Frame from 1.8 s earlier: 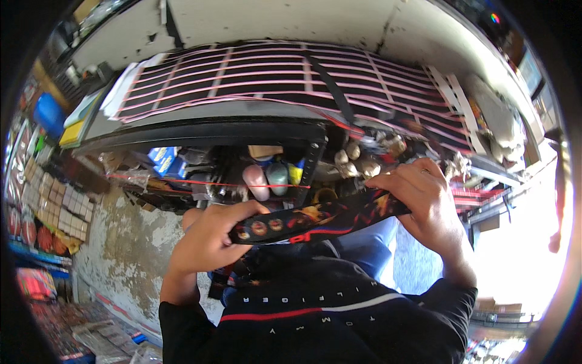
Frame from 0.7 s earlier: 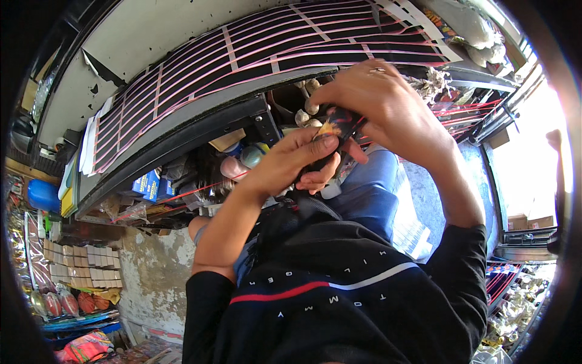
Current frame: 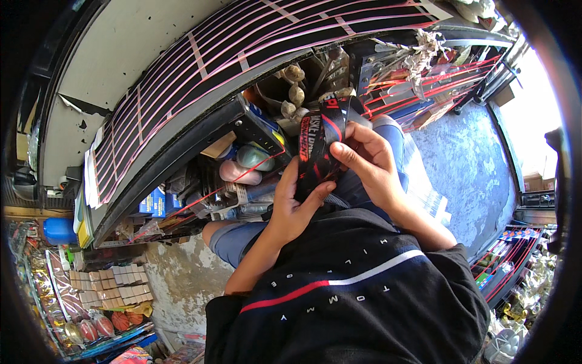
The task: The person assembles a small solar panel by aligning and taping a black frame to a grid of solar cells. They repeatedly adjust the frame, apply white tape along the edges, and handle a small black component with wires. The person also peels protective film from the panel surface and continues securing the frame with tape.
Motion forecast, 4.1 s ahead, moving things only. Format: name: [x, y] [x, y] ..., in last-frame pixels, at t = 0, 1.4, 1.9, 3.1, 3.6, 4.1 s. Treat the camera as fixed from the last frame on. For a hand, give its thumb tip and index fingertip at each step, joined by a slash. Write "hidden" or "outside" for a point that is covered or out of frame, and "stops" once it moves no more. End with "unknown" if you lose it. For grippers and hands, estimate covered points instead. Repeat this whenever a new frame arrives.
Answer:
bunch of black printed lanyard strips: [322, 147] [273, 166] [292, 152] [296, 187] [307, 146] [295, 198]
left hand: [331, 184]/[317, 154] [272, 140]/[265, 143] [317, 172]/[298, 147] [260, 168]/[287, 150] [305, 167]/[299, 147] [248, 164]/[268, 170]
right hand: [332, 151]/[330, 143] [305, 209]/[304, 198] [316, 202]/[311, 190] [315, 177]/[321, 160] [321, 153]/[315, 130] [336, 210]/[337, 187]

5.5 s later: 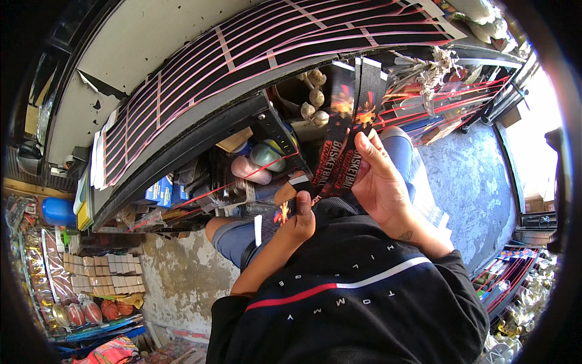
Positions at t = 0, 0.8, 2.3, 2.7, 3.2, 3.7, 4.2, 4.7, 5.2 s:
bunch of black printed lanyard strips: [338, 159] [295, 146] [323, 127] [330, 132] [327, 134] [329, 162] [324, 159] [320, 164] [250, 127]
left hand: [303, 193]/[313, 168] [264, 124]/[286, 113] [310, 154]/[322, 147] [306, 151]/[328, 147] [321, 161]/[323, 136] [319, 192]/[334, 199] [316, 186]/[333, 196] [324, 187]/[333, 196] [235, 46]/[272, 64]
right hand: [359, 137]/[364, 139] [308, 158]/[296, 143] [318, 143]/[316, 126] [329, 136]/[324, 121] [319, 150]/[318, 133] [353, 181]/[309, 118] [330, 153]/[307, 105] [329, 162]/[296, 130] outside

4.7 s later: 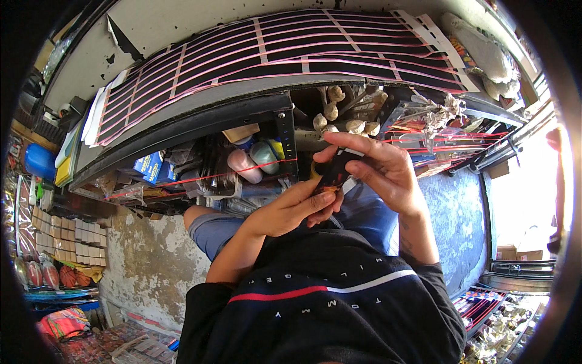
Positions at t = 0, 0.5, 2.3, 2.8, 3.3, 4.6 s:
bunch of black printed lanyard strips: [335, 171] [294, 119] [187, 88] [259, 25] [237, 65] outside
left hand: [332, 193]/[336, 204] [311, 42]/[329, 70] [168, 165]/[194, 147] [124, 165]/[112, 157] [120, 197]/[75, 175] [82, 12]/[82, 27]
right hand: [347, 170]/[324, 134] outside unknown

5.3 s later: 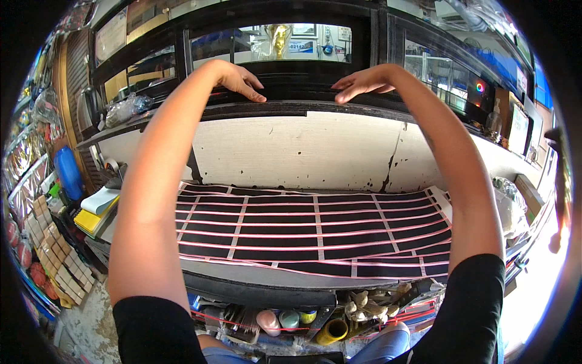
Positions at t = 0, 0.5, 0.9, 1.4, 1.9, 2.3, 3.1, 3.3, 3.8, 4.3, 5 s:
bunch of black printed lanyard strips: [305, 94] [299, 92] [303, 88] [301, 88] [293, 90] [304, 89] [330, 91] [336, 91] [335, 95] [327, 94] hidden
left hand: [259, 101]/[252, 85] [239, 103]/[243, 85] [221, 106]/[224, 92] [217, 98]/[216, 90] [197, 107]/[204, 99] [199, 107]/[203, 98] [195, 109]/[200, 99] [194, 108]/[198, 98] [192, 108]/[197, 97] [197, 106]/[211, 93] [224, 102]/[236, 85]
right hand: [340, 98]/[346, 86] [352, 105]/[353, 89] [356, 107]/[350, 84] [358, 103]/[353, 83] [378, 108]/[373, 93] [421, 114]/[410, 105] [442, 93]/[436, 98] [450, 92]/[445, 100] [448, 106]/[444, 113] [420, 117]/[415, 102] [431, 121]/[429, 101]

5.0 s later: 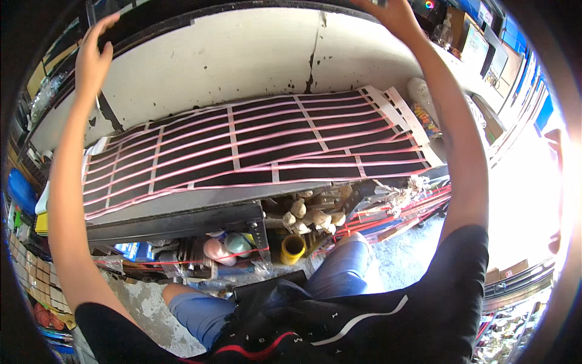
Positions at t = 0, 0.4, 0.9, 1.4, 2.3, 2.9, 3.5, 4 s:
stack of black and pink striped sheets: [241, 144] [243, 141] [253, 125] [250, 126] [250, 132] [248, 132] [251, 136] [247, 139]
left hand: [118, 45]/[126, 24] [195, 193]/[191, 150] [180, 152]/[166, 163] [178, 150]/[165, 159] [374, 145]/[364, 126] [377, 118]/[375, 98] [367, 105]/[361, 107] [388, 126]/[384, 110]
right hand: [352, 12]/outside [354, 168]/[350, 129] [376, 154]/[374, 126] [389, 154]/[388, 127] [414, 130]/[420, 128] [393, 89]/[392, 79] [413, 130]/[427, 119] [419, 85]/[414, 80]

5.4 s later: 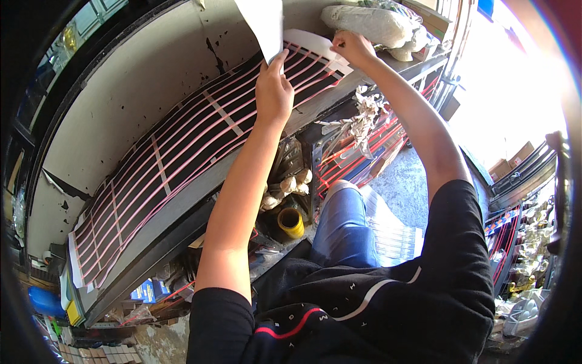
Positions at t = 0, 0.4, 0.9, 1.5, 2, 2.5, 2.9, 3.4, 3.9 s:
left hand: [283, 76]/[282, 50] [292, 79]/[272, 54] [278, 73]/[278, 54] [280, 73]/[280, 41] [294, 70]/[274, 50] [287, 69]/[272, 45] [280, 73]/[267, 44] [287, 69]/[266, 42] [311, 99]/[296, 45]
right hand: [326, 48]/[335, 44] [283, 12]/[284, 15] [323, 59]/[328, 61] [327, 54]/[335, 45] [284, 9]/[289, 7] [306, 15]/[305, 29] [316, 65]/[329, 66] [283, 40]/[273, 31] [335, 38]/[329, 40]

